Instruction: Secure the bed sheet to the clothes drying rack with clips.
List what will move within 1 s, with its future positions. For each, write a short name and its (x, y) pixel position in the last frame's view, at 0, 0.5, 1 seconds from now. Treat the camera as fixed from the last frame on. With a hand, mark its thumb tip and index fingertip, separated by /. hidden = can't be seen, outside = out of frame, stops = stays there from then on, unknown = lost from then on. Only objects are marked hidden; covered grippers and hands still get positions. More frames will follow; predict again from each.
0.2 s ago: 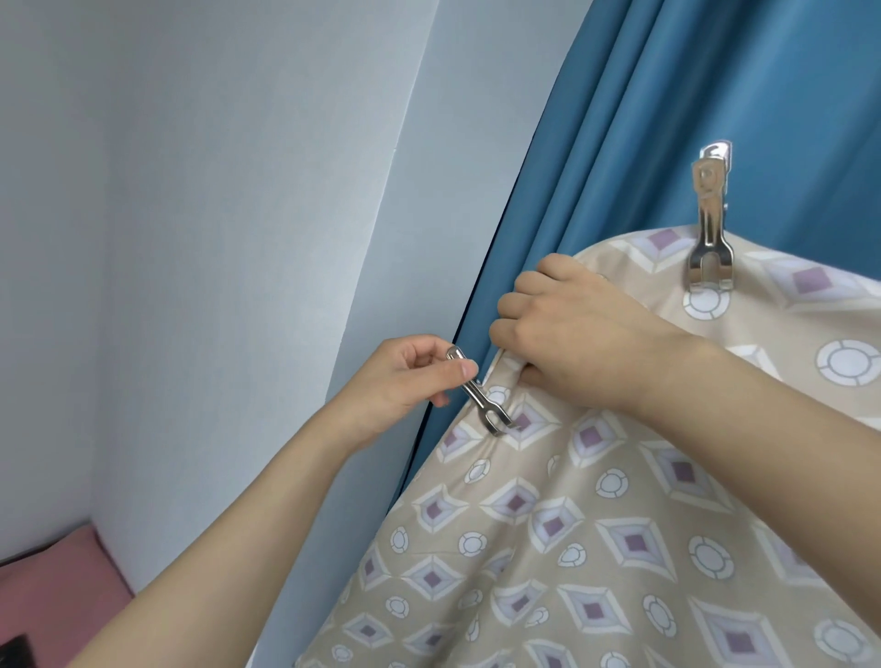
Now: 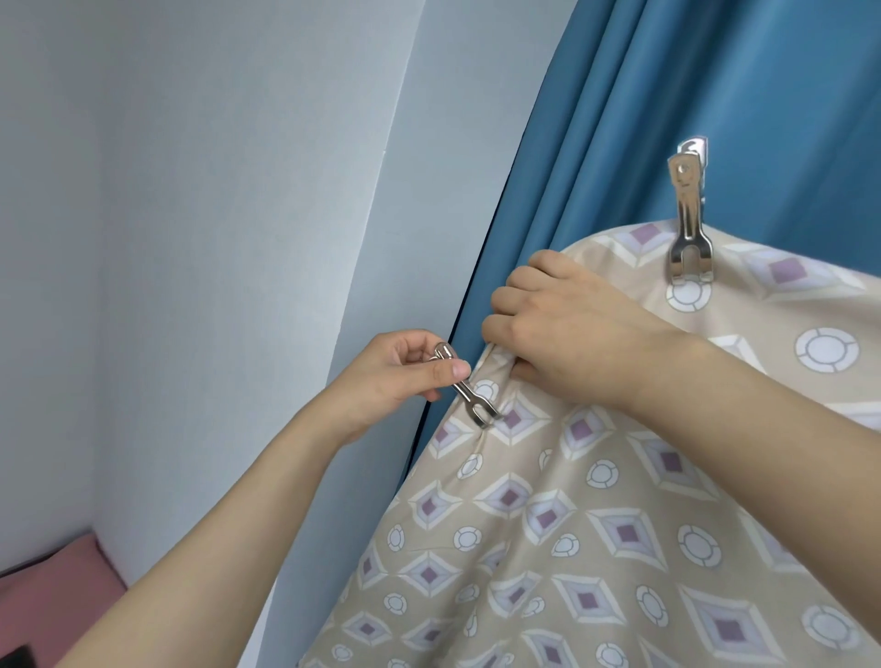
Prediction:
left hand: (465, 369)/(459, 370) (465, 369)/(459, 370) (472, 350)/(462, 346)
right hand: (524, 350)/(515, 341) (525, 352)/(515, 341) (529, 347)/(502, 318)

